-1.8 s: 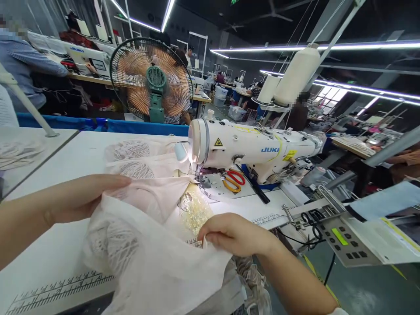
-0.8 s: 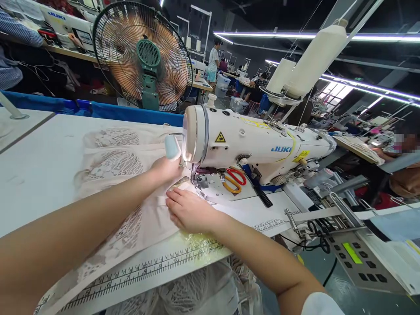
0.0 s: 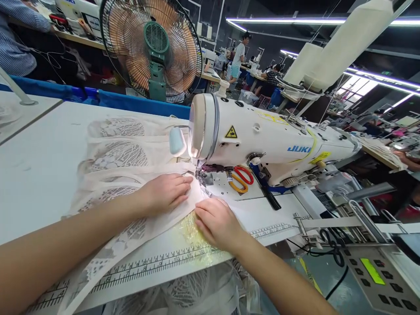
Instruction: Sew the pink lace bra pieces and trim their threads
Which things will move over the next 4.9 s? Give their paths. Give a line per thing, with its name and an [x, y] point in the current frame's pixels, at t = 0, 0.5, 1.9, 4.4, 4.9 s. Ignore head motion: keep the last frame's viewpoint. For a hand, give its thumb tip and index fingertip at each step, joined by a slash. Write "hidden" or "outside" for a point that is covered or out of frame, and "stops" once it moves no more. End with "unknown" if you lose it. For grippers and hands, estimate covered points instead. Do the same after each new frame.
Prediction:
pink lace bra: [121, 191] [123, 188] [129, 180] [136, 140] [136, 140]
pink lace bra: hidden hidden hidden outside [111, 290]
left hand: [185, 195]/[189, 190] [188, 194]/[192, 187] [191, 185]/[191, 183] outside/[187, 299] [36, 285]/[125, 247]
right hand: [198, 221]/[193, 214] [197, 222]/[193, 213] [197, 217]/[194, 204] unknown

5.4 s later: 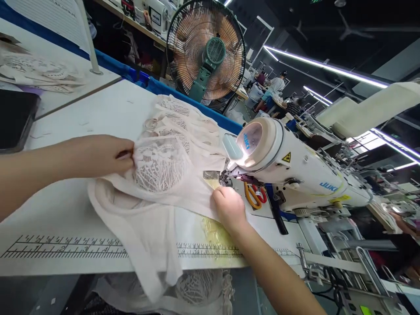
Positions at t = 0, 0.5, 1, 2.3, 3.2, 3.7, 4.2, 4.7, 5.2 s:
pink lace bra: [151, 188] [149, 189] [155, 185] [169, 184] [170, 177] [168, 172] [169, 179] [170, 184] [164, 184]
right hand: [219, 196]/[215, 199] [211, 203]/[206, 195] [225, 224]/[219, 213] [220, 216]/[214, 206] [219, 220]/[213, 211] [220, 221]/[213, 211] [183, 262]/[179, 244] [213, 257]/[211, 262] [222, 216]/[225, 228]

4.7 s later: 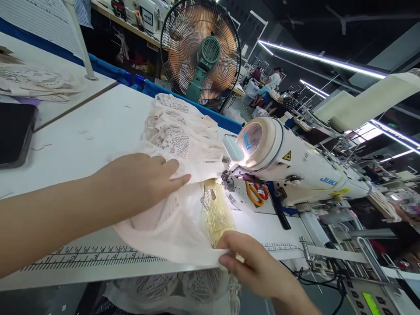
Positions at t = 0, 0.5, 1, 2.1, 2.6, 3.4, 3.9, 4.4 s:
pink lace bra: [174, 188] [165, 188] [167, 167] [168, 163] [169, 160] [170, 162] [168, 162] [170, 159]
right hand: [221, 257]/[219, 262] [227, 216]/[230, 228] [218, 208]/[217, 209] [229, 222]/[223, 212] [231, 217]/[227, 208] [233, 218]/[226, 209] [230, 218]/[224, 208] [224, 215]/[223, 202]

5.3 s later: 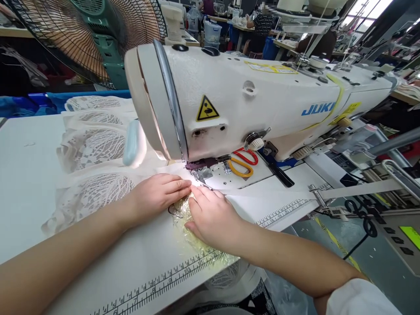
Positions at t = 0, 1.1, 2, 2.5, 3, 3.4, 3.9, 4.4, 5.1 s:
pink lace bra: [102, 173] [96, 167] [100, 134] stops
pink lace bra: hidden hidden [206, 286] outside outside [109, 275] [104, 236] [99, 238] [94, 229]
left hand: [181, 195]/[192, 191] [181, 180]/[190, 179] unknown
right hand: [184, 224]/[189, 200] [198, 228]/[197, 212] [232, 262]/[227, 258] unknown

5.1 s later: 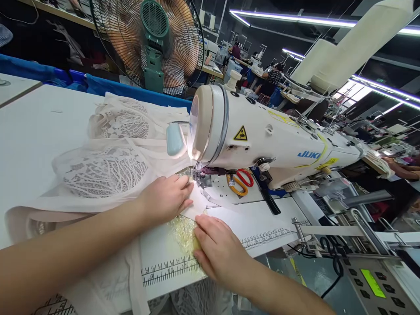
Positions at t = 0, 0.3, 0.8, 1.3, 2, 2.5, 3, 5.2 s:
pink lace bra: [98, 203] [100, 204] [99, 203] [101, 196] [103, 197] [104, 190] [109, 187] [115, 188]
left hand: [188, 200]/[188, 189] [191, 195]/[191, 185] [192, 193]/[189, 189] [188, 185]/[187, 179] [178, 204]/[190, 204] [178, 195]/[191, 196] [176, 183]/[185, 185] [184, 189]/[189, 186]
right hand: [198, 251]/[192, 233] [194, 250]/[190, 229] [194, 249]/[190, 228] [186, 239]/[185, 217] [184, 239]/[184, 218] [186, 237]/[185, 218] [186, 237]/[184, 219] [169, 230]/[172, 203]

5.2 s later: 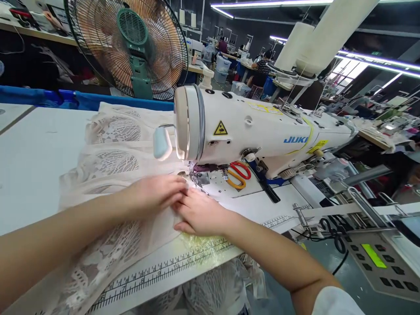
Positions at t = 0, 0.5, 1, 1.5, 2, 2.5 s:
pink lace bra: [115, 197] [115, 198] [115, 195] [114, 194] [115, 192] [116, 188]
left hand: [181, 190]/[187, 187] [182, 199]/[187, 187] [184, 199]/[187, 187] [184, 199]/[189, 188] [184, 198]/[189, 187] [185, 192]/[188, 184]
right hand: [171, 230]/[172, 205] [192, 234]/[191, 213] [193, 229]/[191, 212] [196, 224]/[193, 217] [195, 224]/[192, 216] [193, 222]/[191, 211]

